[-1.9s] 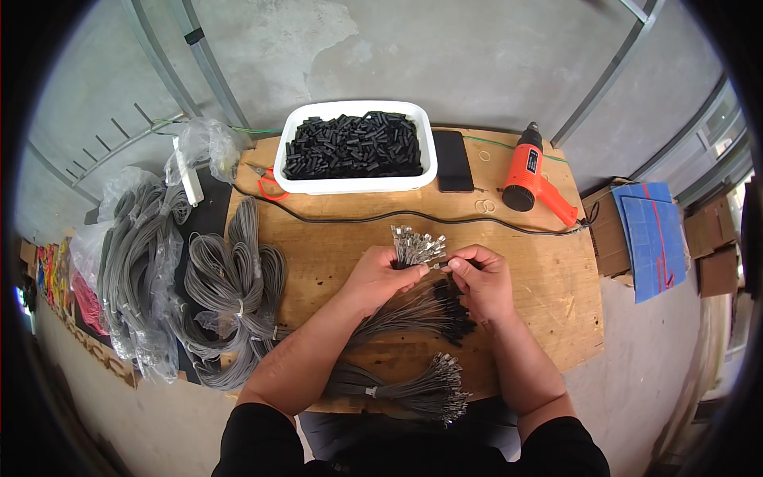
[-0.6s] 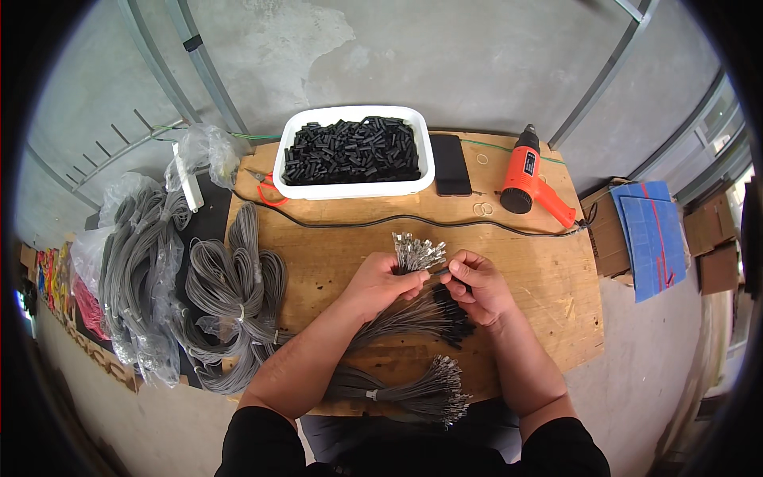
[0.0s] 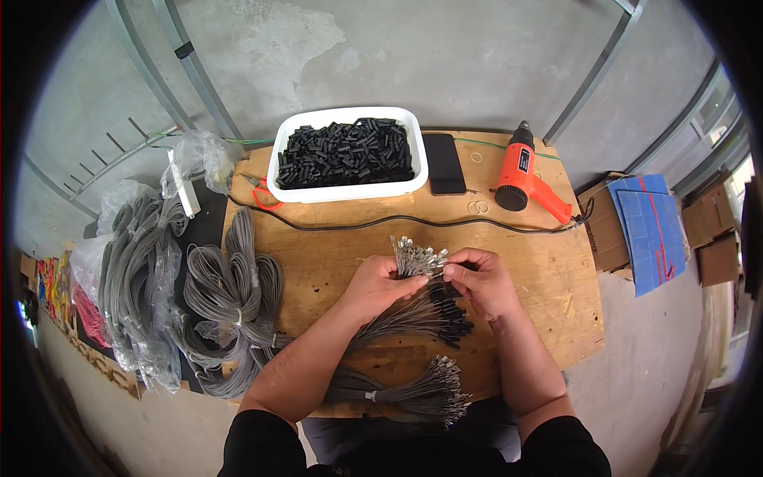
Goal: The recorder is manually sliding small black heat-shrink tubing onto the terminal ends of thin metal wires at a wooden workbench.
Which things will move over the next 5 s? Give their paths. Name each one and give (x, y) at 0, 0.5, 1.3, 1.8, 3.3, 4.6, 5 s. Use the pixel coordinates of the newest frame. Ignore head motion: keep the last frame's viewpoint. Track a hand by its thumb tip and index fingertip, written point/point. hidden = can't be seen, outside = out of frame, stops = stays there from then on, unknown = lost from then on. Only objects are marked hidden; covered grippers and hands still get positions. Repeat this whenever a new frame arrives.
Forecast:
bundle of thin metal wires with terminals: (414, 262) (406, 258) (400, 253) (402, 255) (406, 255) (408, 257) (409, 260)
handful of black heat-shrink tubes: (466, 267) (463, 287) (460, 264) (463, 267) (465, 267) (470, 273) (457, 274)
right hand: (447, 269)/(445, 265) (450, 263)/(441, 257) (446, 266)/(444, 258) (443, 268)/(443, 260) (446, 265)/(443, 260) (459, 257)/(458, 255) (435, 274)/(434, 268)

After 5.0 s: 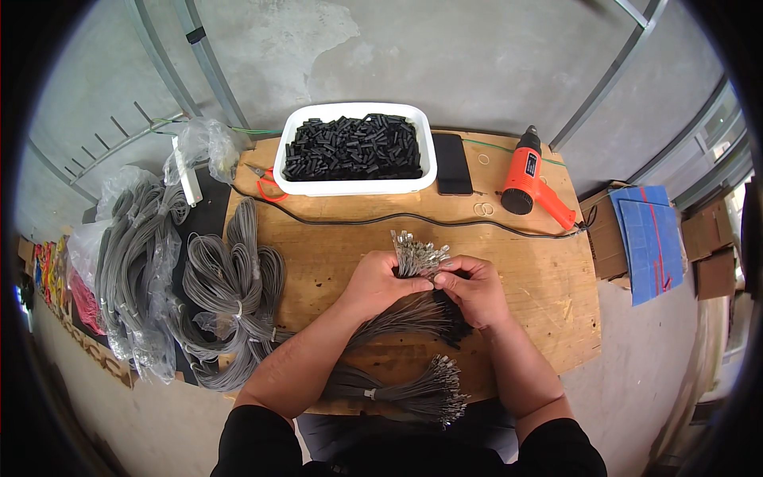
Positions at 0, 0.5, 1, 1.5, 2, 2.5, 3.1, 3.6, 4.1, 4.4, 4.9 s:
left hand: (428, 283)/(426, 274) (428, 281)/(425, 278) (425, 273)/(423, 276) (423, 270)/(421, 272) (420, 269)/(418, 270) (421, 269)/(419, 271) (422, 271)/(416, 275) (423, 273)/(420, 273) (423, 275)/(419, 281) stops
right hand: (440, 274)/(439, 268) (445, 271)/(445, 270) (462, 256)/(452, 255) (465, 256)/(458, 251) (459, 261)/(452, 254) (449, 266)/(445, 259) (451, 266)/(446, 256) (451, 263)/(449, 262) (456, 258)/(450, 261) (460, 257)/(449, 263) (454, 264)/(447, 269)

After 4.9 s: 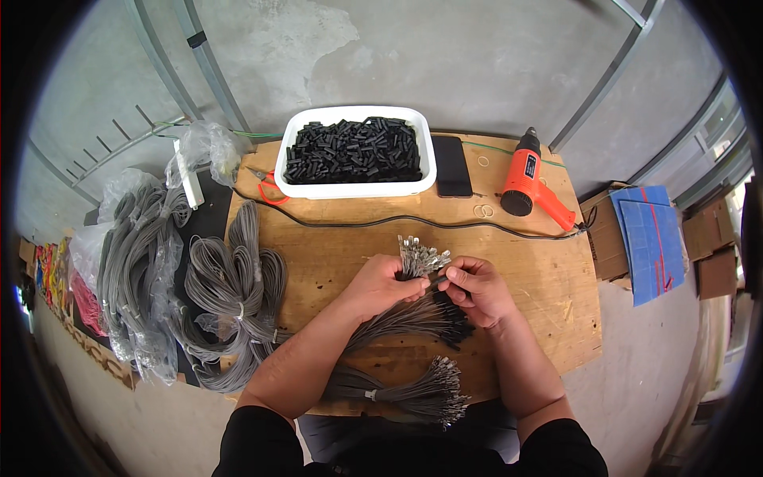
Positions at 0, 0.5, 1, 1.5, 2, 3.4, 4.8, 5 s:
handful of black heat-shrink tubes: (459, 285) (462, 272) (460, 282) (475, 271) (468, 279) (466, 272) (459, 288) (460, 288)
right hand: (454, 266)/(448, 270) (444, 274)/(442, 270) (442, 279)/(441, 280) (472, 249)/(462, 244) (463, 258)/(457, 259) (447, 268)/(442, 265) (451, 269)/(442, 273) (452, 268)/(443, 272)

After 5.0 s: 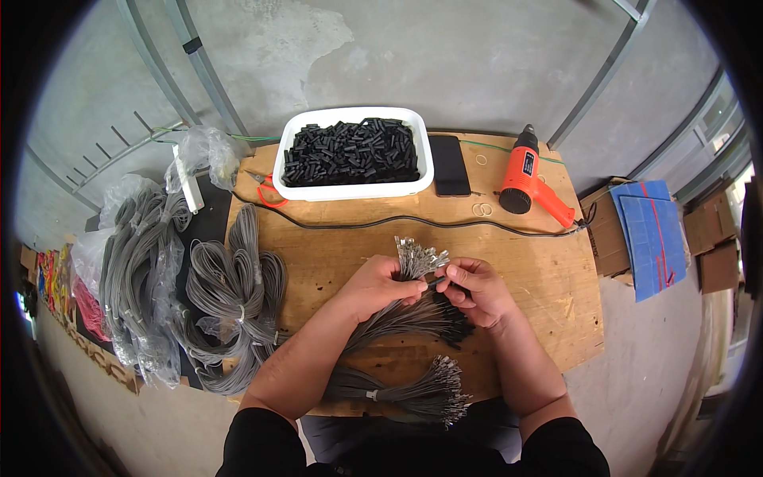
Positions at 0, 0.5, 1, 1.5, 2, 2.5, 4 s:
bundle of thin metal wires with terminals: (415, 261) (416, 267) (414, 263) (409, 257) stops
handful of black heat-shrink tubes: (459, 287) (465, 287) (462, 271) (461, 272) (482, 260) (471, 271) (464, 265)
left hand: (423, 286)/(422, 287) (424, 289)/(424, 287) (422, 282)/(423, 279) (422, 276)/(421, 273) (417, 266)/(416, 266) stops
right hand: (451, 267)/(442, 271) (453, 268)/(446, 269) (441, 275)/(440, 269) (439, 275)/(438, 276) (486, 243)/(474, 236) (475, 244)/(465, 254) (448, 263)/(443, 255)

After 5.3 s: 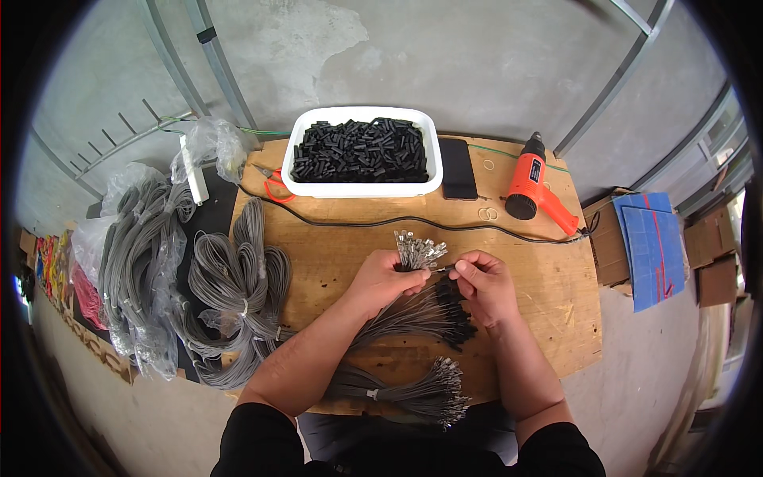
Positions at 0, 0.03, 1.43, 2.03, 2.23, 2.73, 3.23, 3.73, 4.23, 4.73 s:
right hand: (461, 261)/(458, 260) (463, 260)/(458, 260) (452, 274)/(451, 270) (446, 280)/(444, 277) (463, 268)/(457, 261) (477, 252)/(469, 248) (453, 269)/(451, 261) (454, 268)/(451, 260) (453, 268)/(452, 264) (466, 260)/(458, 264)

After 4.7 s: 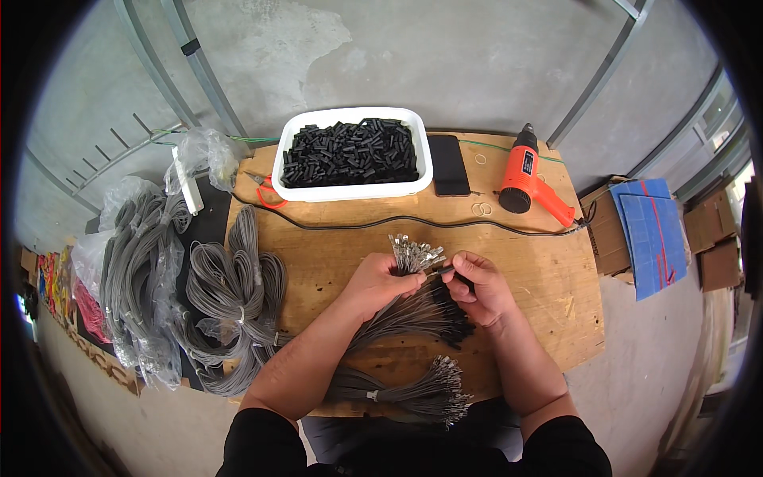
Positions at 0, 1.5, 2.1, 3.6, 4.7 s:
handful of black heat-shrink tubes: (463, 281) (466, 269) (464, 273) (466, 281) (469, 266)
right hand: (460, 257)/(452, 262) (448, 266)/(444, 261) (444, 272)/(448, 273) (457, 260)/(448, 250) (451, 262)/(447, 256)

